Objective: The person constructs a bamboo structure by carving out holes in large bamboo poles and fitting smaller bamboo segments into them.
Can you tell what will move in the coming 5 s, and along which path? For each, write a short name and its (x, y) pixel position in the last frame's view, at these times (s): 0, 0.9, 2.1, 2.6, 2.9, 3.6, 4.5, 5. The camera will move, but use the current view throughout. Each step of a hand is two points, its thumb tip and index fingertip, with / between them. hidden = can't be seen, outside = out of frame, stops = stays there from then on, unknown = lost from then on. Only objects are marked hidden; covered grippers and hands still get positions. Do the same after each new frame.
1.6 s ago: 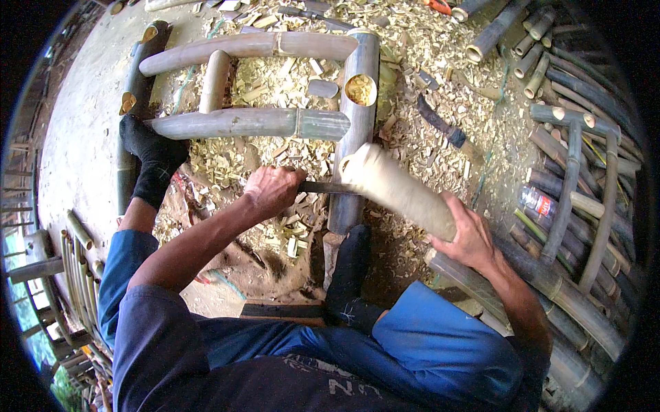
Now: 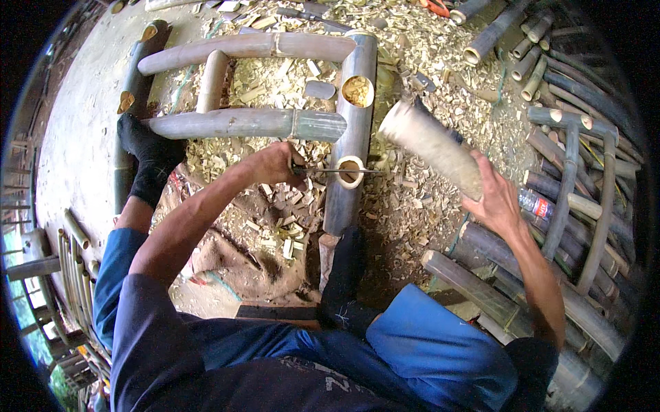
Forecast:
straight black-handled knife: (330, 170) (330, 159) (333, 205) (311, 157) (314, 154) (313, 158) (299, 181) (311, 170)
pale bamboo segment: (452, 165) (426, 207) (441, 194) (410, 188) (406, 192) (395, 195) (383, 192) (372, 238)
left hand: (305, 185)/(301, 179) (315, 166)/(292, 162) (311, 201)/(296, 189) (289, 162)/(266, 153) (289, 159)/(265, 156) (290, 163)/(265, 162) (261, 181)/(266, 171) (287, 181)/(280, 178)
right hand: (466, 201)/(471, 158) (428, 235)/(442, 188) (435, 228)/(455, 181) (404, 223)/(424, 177) (398, 230)/(418, 180) (397, 231)/(411, 176) (398, 208)/(370, 177) (391, 252)/(366, 217)

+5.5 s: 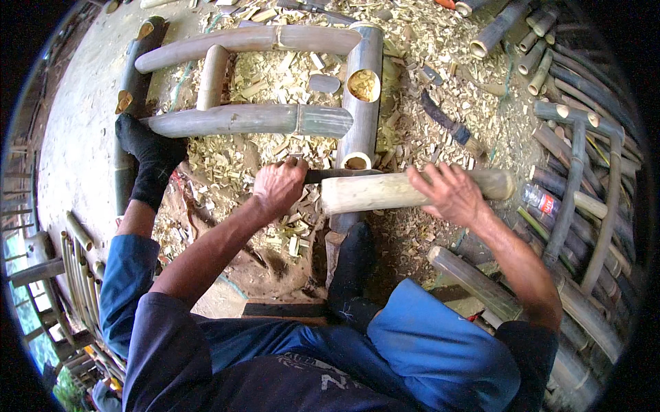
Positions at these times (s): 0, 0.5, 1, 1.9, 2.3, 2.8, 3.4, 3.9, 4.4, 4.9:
straight black-handled knife: (328, 174) (276, 129) (336, 132) (444, 180) stops
pale bamboo segment: (415, 190) (484, 147) (492, 155) stops
curved carving knife with wrapped handle: (454, 128) (454, 128) (454, 128) (454, 128) (458, 123) (440, 202) (471, 185) (572, 276) (434, 244) (394, 192)
small gray bamboo offcut: (324, 83) (324, 83) (324, 83) (324, 83) (326, 80) outside hidden hidden hidden hidden
left hand: (298, 178)/(295, 175) (280, 154)/(278, 152) (357, 160)/(366, 159) (308, 211)/(308, 204) (328, 86)/(302, 70) outside (247, 252)/(254, 241) (298, 229)/(312, 220) (423, 262)/(436, 232) (398, 234)/(429, 202)
right hand: (427, 204)/(410, 175) (473, 151)/(488, 136) (453, 168)/(468, 148) (453, 134)/(460, 116) (459, 133)/(460, 120) (444, 178)/(420, 168) (456, 173)/(446, 160) (527, 179)/(561, 142) (429, 184)/(411, 179) (394, 193)/(399, 199)

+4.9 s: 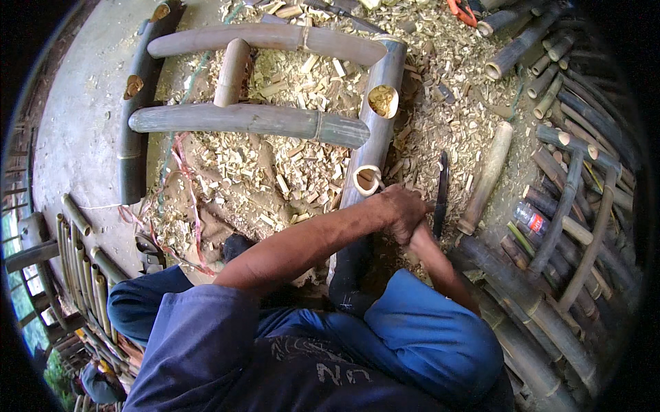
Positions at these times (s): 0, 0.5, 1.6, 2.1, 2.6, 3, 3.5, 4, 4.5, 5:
curved carving knife with wrapped handle: (397, 201) (404, 144) (406, 225) (335, 237) (340, 231) (341, 209) (360, 230) (366, 186) (325, 218) (329, 219)
left hand: (398, 240)/(428, 213) (407, 172)/(397, 120) (403, 223)/(420, 182) (317, 264)/(304, 241) (318, 258)/(309, 248) (304, 219)/(301, 210) (357, 266)/(339, 256) (345, 224)/(330, 208) (322, 250)/(310, 236) (322, 246)/(308, 230)
right hand: (394, 198)/(398, 203) (395, 161)/(389, 150) (381, 205)/(380, 188) (361, 208)/(347, 218) (360, 202)/(351, 212) (355, 199)/(338, 202) (367, 199)/(364, 201) (391, 164)/(384, 165) (339, 191)/(337, 193) (341, 190)/(335, 193)

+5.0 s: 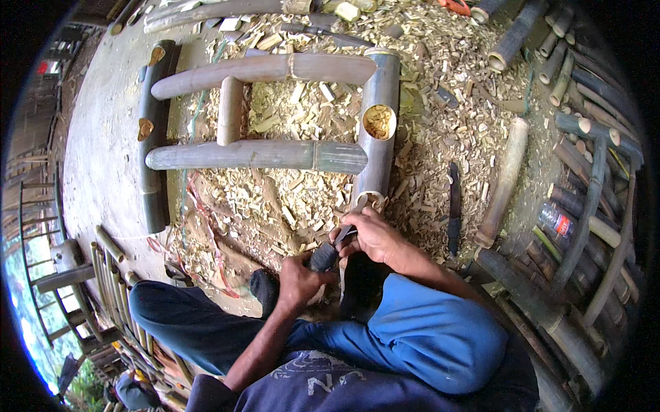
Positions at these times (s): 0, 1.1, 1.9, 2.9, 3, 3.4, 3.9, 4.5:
curved carving knife with wrapped handle: (332, 246) (318, 221) (340, 219) (355, 200) (344, 207) (354, 208) (398, 241) (409, 206)
left hand: (327, 272)/(315, 256) (306, 239)/(299, 224) (316, 226)/(314, 218) (324, 193)/(326, 184) (320, 209)/(318, 204) (328, 216)/(325, 213) (390, 285)/(368, 262) (401, 279)/(399, 263)
right hand: (344, 216)/(339, 219) (348, 207)/(339, 206) (365, 206)/(358, 205) (368, 198)/(360, 192) (362, 203)/(353, 198) (372, 200)/(362, 196) (399, 219)/(400, 207) (412, 213)/(407, 176)

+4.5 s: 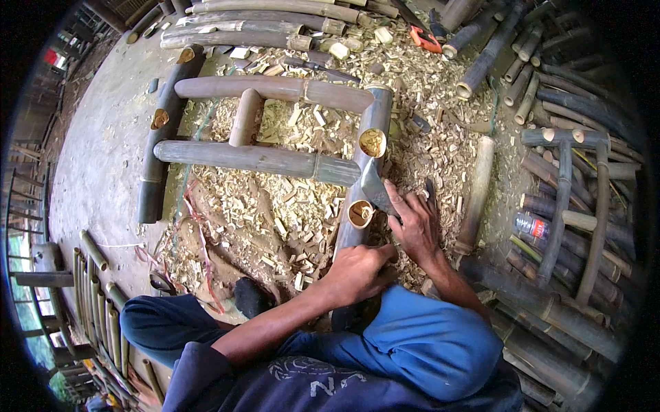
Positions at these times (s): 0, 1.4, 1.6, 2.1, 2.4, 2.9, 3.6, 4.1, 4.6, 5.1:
curved carving knife with wrapped handle: (392, 209) (359, 232) (359, 233) (392, 238) (403, 230) (398, 219) (396, 219) (399, 183) (405, 228) (370, 259)
left hand: (391, 273)/(388, 259) (314, 182)/(338, 193) (314, 184)/(337, 194) (412, 273)/(446, 244) (407, 241)/(433, 214) (403, 230)/(420, 193) (403, 232)/(417, 196) (395, 200)/(389, 153) (416, 232)/(418, 177) (376, 268)/(408, 245)
right hand: (395, 218)/(389, 181) (361, 247)/(359, 213) (362, 246)/(359, 214) (394, 220)/(392, 212) (395, 225)/(401, 211) (397, 208)/(398, 198) (400, 210)/(402, 202) (387, 195)/(384, 184) (411, 227)/(406, 213) (381, 264)/(381, 251)

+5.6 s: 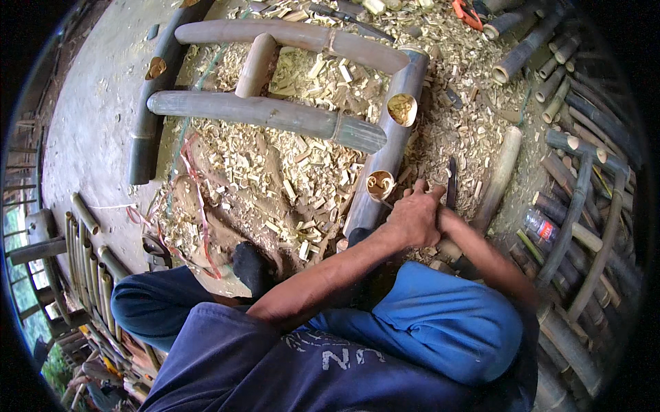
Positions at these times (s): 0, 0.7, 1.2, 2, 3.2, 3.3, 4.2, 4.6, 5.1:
curved carving knife with wrapped handle: (421, 225) (381, 229) (344, 208) (349, 220) (355, 179) (374, 183) (362, 228) (413, 216) (416, 187)
left hand: (425, 231)/(437, 192) (395, 238)/(420, 218) (324, 207)/(321, 195) (327, 224)/(324, 212) (330, 179)/(327, 176) (349, 176)/(346, 173) (351, 256)/(339, 242) (423, 225)/(455, 211) (421, 199)/(439, 160)
right hand: (406, 220)/(408, 212) (390, 186)/(376, 190) (359, 202)/(345, 202) (364, 206)/(348, 208) (374, 181)/(360, 173) (381, 180)/(367, 173) (366, 210)/(353, 208) (410, 213)/(416, 203) (418, 177)/(418, 172)

